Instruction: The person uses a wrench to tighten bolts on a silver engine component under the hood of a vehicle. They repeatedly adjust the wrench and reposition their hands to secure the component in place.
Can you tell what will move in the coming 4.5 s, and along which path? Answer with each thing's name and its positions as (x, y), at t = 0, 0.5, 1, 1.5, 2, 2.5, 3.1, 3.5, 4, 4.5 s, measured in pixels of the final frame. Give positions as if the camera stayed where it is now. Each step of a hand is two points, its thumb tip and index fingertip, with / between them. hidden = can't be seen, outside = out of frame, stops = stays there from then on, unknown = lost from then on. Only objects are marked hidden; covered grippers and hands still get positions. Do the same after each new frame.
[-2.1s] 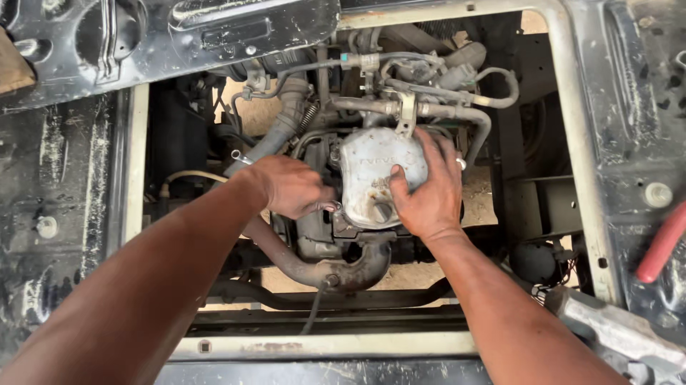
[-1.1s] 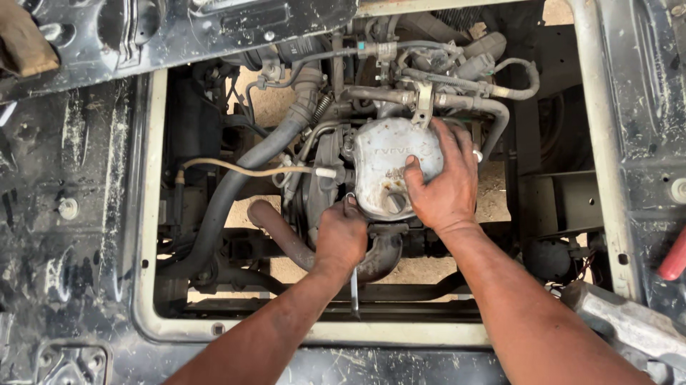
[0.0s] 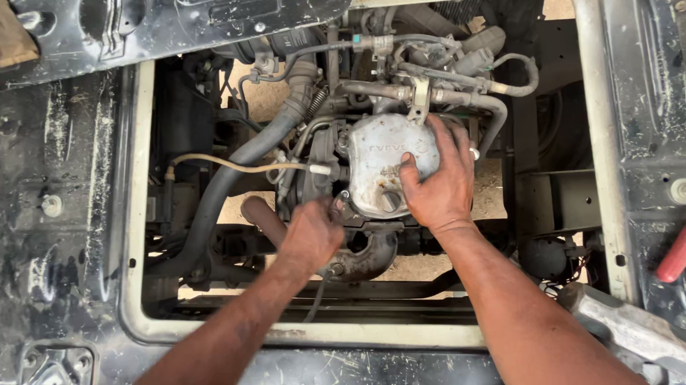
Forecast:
silver ring wrench: (319, 246) (295, 175) (338, 256) (343, 255) (290, 176) (339, 255) (316, 245) (285, 157) (334, 253) (321, 246)
left hand: (339, 208)/(336, 216) (318, 197)/(335, 186) (346, 201)/(352, 218) (358, 205)/(361, 214) (328, 199)/(336, 184) (345, 200)/(349, 219) (340, 218)/(335, 216) (305, 192)/(335, 182) (345, 209)/(350, 216) (346, 215)/(345, 211)

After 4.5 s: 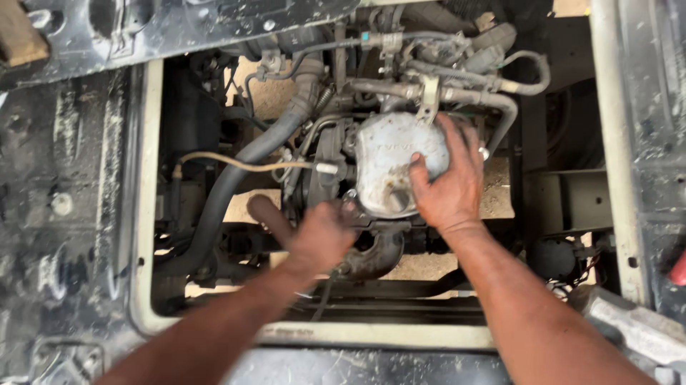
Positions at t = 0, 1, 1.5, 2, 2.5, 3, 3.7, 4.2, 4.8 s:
silver ring wrench: (325, 248) (352, 253) (299, 221) (302, 188) (344, 206) (521, 169) outside outside (514, 131)
sledge hammer with wooden handle: (638, 334) (638, 334) (638, 334) (638, 334) (638, 334) (638, 334) outside outside outside
left hand: (350, 216)/(349, 212) (353, 206)/(359, 216) (345, 225)/(333, 215) (317, 176)/(323, 168) (365, 193)/(369, 184) (431, 226)/(437, 210) (661, 348)/outside outside (376, 118)/(356, 133)
right hand: (418, 160)/(438, 115) (416, 159)/(435, 115) (416, 157)/(436, 114) (418, 150)/(448, 103) (363, 227)/(373, 165) (517, 184)/(506, 149) outside outside (459, 132)/(473, 132)

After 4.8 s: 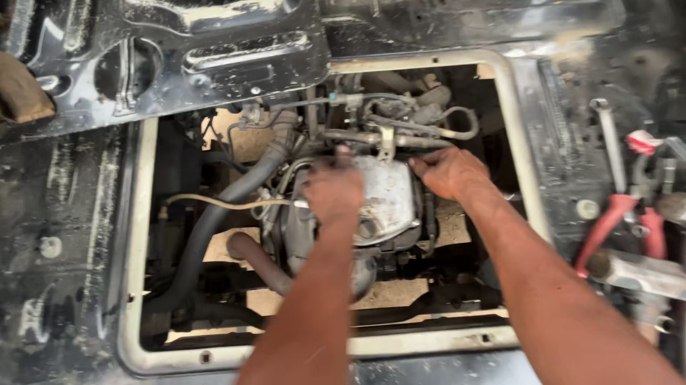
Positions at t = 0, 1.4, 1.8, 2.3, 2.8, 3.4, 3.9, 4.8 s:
silver ring wrench: (456, 163) hidden hidden (462, 203) (469, 183) (464, 164) (454, 187) (461, 164)
left hand: (346, 155)/(329, 168) (356, 157)/(332, 175) (356, 156)/(330, 177) (357, 156)/(332, 174) (371, 163)/(335, 167) (360, 157)/(342, 163) (359, 150)/(339, 158) (360, 160)/(350, 157)
right hand: (414, 165)/(425, 165) (419, 180)/(417, 176) (417, 184)/(415, 179) (421, 190)/(415, 182) (419, 180)/(416, 174) (419, 177)/(415, 173) (416, 169)/(411, 162) (418, 165)/(414, 160)

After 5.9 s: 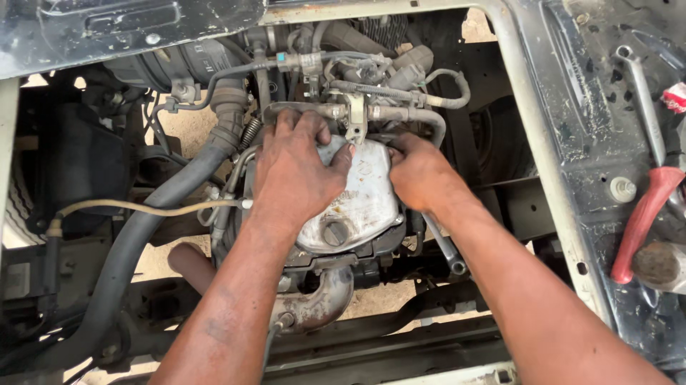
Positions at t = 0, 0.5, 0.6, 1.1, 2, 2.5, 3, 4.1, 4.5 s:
silver ring wrench: (427, 214) (458, 130) (450, 135) (460, 139) (428, 218) (442, 203) (454, 141) (451, 199) (453, 138)
right hand: (392, 151)/(391, 142) (399, 146)/(392, 142) (397, 148)/(391, 142) (406, 146)/(401, 138) (401, 152)/(397, 148) (399, 153)/(401, 148) (398, 144)/(395, 140) (401, 154)/(398, 148) (404, 148)/(396, 142)

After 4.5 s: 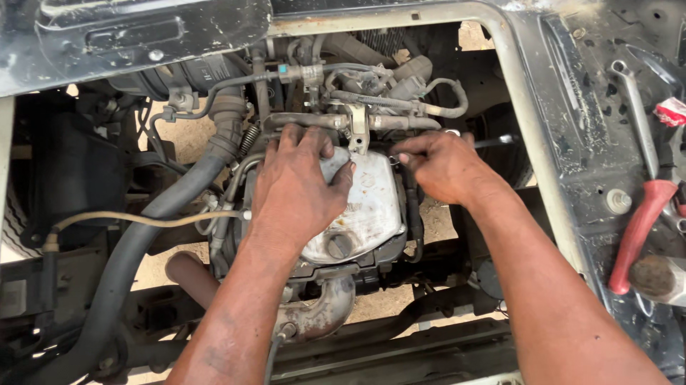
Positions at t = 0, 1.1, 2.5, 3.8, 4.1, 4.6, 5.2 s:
silver ring wrench: (453, 151) (451, 146) (454, 143) (425, 225) (461, 151) (458, 170) (444, 193)

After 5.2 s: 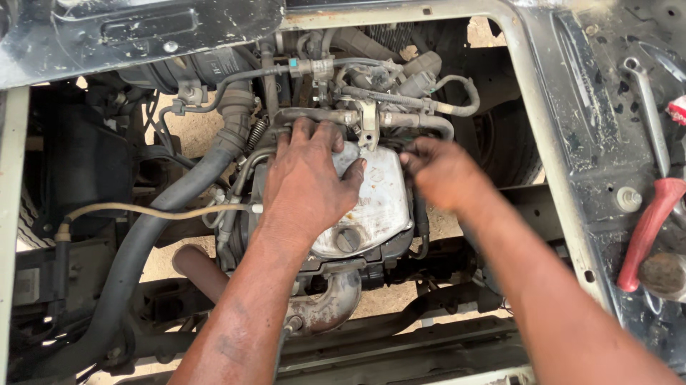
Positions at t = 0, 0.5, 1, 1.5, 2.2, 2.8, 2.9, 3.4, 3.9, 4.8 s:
silver ring wrench: (450, 189) (464, 150) (463, 166) (466, 161) (466, 146) (460, 167) (465, 155) (438, 214) (464, 137) (455, 210)
right hand: (401, 158)/(398, 154) (413, 153)/(401, 150) (415, 148)/(412, 148) (411, 155)/(409, 149) (415, 154)/(408, 149) (410, 146)/(404, 145) (410, 149)/(404, 144) (402, 155)/(396, 152) (406, 152)/(402, 147) (410, 148)/(405, 147)

